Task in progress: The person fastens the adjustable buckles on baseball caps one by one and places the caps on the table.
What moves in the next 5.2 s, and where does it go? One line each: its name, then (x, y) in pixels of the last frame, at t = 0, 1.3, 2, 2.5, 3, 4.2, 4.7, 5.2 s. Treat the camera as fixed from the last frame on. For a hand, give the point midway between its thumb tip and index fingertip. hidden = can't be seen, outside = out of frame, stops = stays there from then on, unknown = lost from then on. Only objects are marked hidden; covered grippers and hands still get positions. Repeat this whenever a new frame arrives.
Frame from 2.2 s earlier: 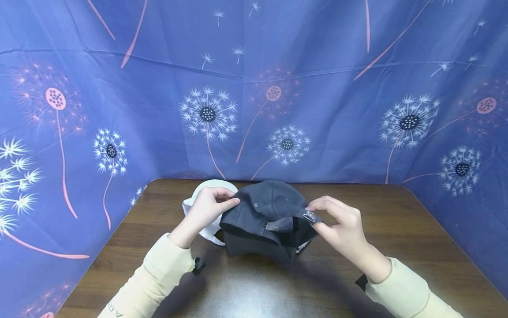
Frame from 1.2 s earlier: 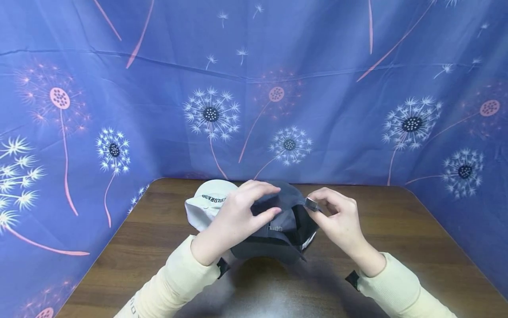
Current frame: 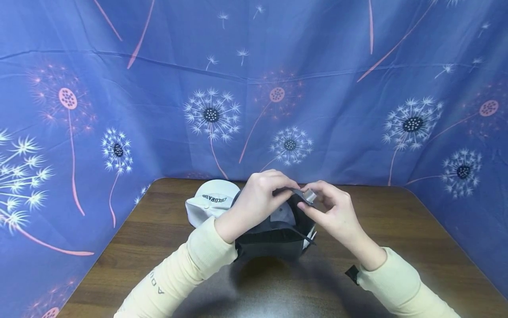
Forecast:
left hand: (301, 189) (303, 190) (304, 193) (292, 193) (284, 226) (303, 248) stops

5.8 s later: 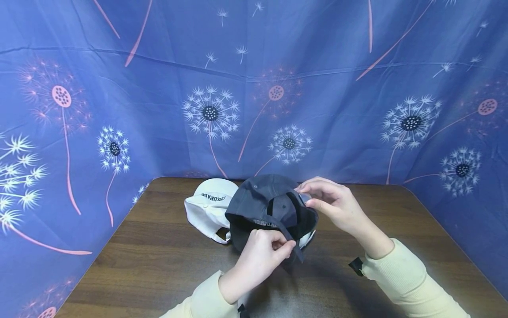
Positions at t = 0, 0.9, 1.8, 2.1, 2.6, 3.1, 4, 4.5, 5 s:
dark gray baseball cap: (271, 216) (272, 215) (273, 220) (274, 220) (274, 222) (276, 222) stops
left hand: (298, 250) (289, 236) (279, 198) (277, 192) (274, 188) (277, 189) (281, 189) (288, 192) (291, 195)
right hand: (308, 199) (308, 197) (305, 192) (304, 194) (301, 195) (301, 194) (299, 194) stops

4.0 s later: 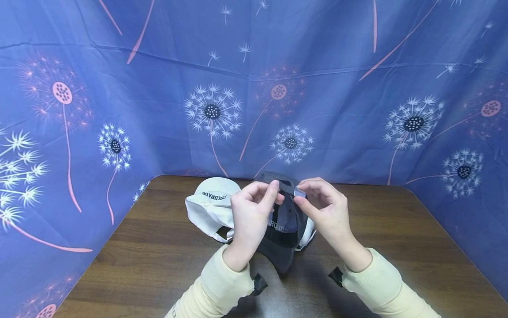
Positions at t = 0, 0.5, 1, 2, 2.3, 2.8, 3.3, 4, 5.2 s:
dark gray baseball cap: (280, 223) (281, 223) (281, 225) (272, 223) (270, 223) (275, 225) (275, 227) stops
left hand: (285, 189) (292, 192) (295, 195) (290, 186) (292, 188) (295, 188) (297, 189) (293, 192) (298, 193)

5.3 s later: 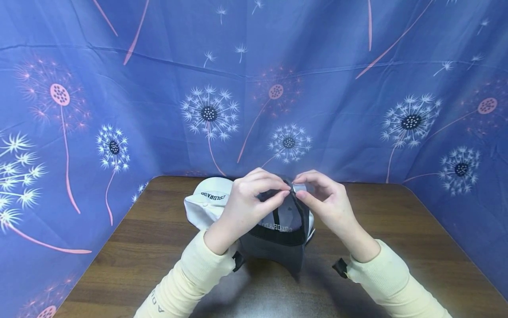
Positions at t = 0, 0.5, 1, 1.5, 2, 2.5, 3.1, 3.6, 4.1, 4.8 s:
right hand: (301, 189) (300, 191) (299, 191) (296, 192) (295, 192) (307, 191) (305, 192) (310, 192) (312, 189) (298, 195)

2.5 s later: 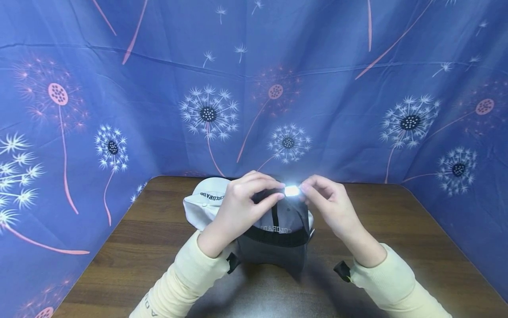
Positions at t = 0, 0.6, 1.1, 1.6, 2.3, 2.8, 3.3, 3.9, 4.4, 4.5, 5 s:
left hand: (289, 193) (294, 199) (291, 197) (289, 197) (290, 193) (291, 195) (292, 198) (292, 199) (274, 184) (268, 183) (253, 183)
right hand: (306, 191) (305, 193) (310, 193) (312, 189) (298, 196) (293, 191) (291, 193) (292, 196) (293, 201) (294, 201) (299, 207)

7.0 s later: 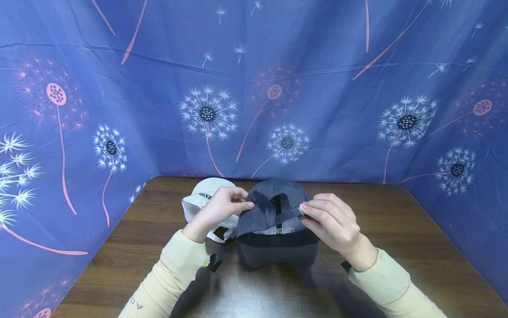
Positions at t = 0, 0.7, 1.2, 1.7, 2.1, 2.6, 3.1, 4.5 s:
dark gray baseball cap: (277, 223) (277, 210) (272, 200) (273, 190) (277, 183) (281, 177) (292, 177) (350, 190)
left hand: (257, 206) (259, 191) (255, 177) (259, 161) (261, 155) (269, 147) (284, 144) (328, 171)
right hand: (307, 211) (321, 217) (313, 222) (299, 227) (321, 206) (330, 173) (330, 172) (386, 172)

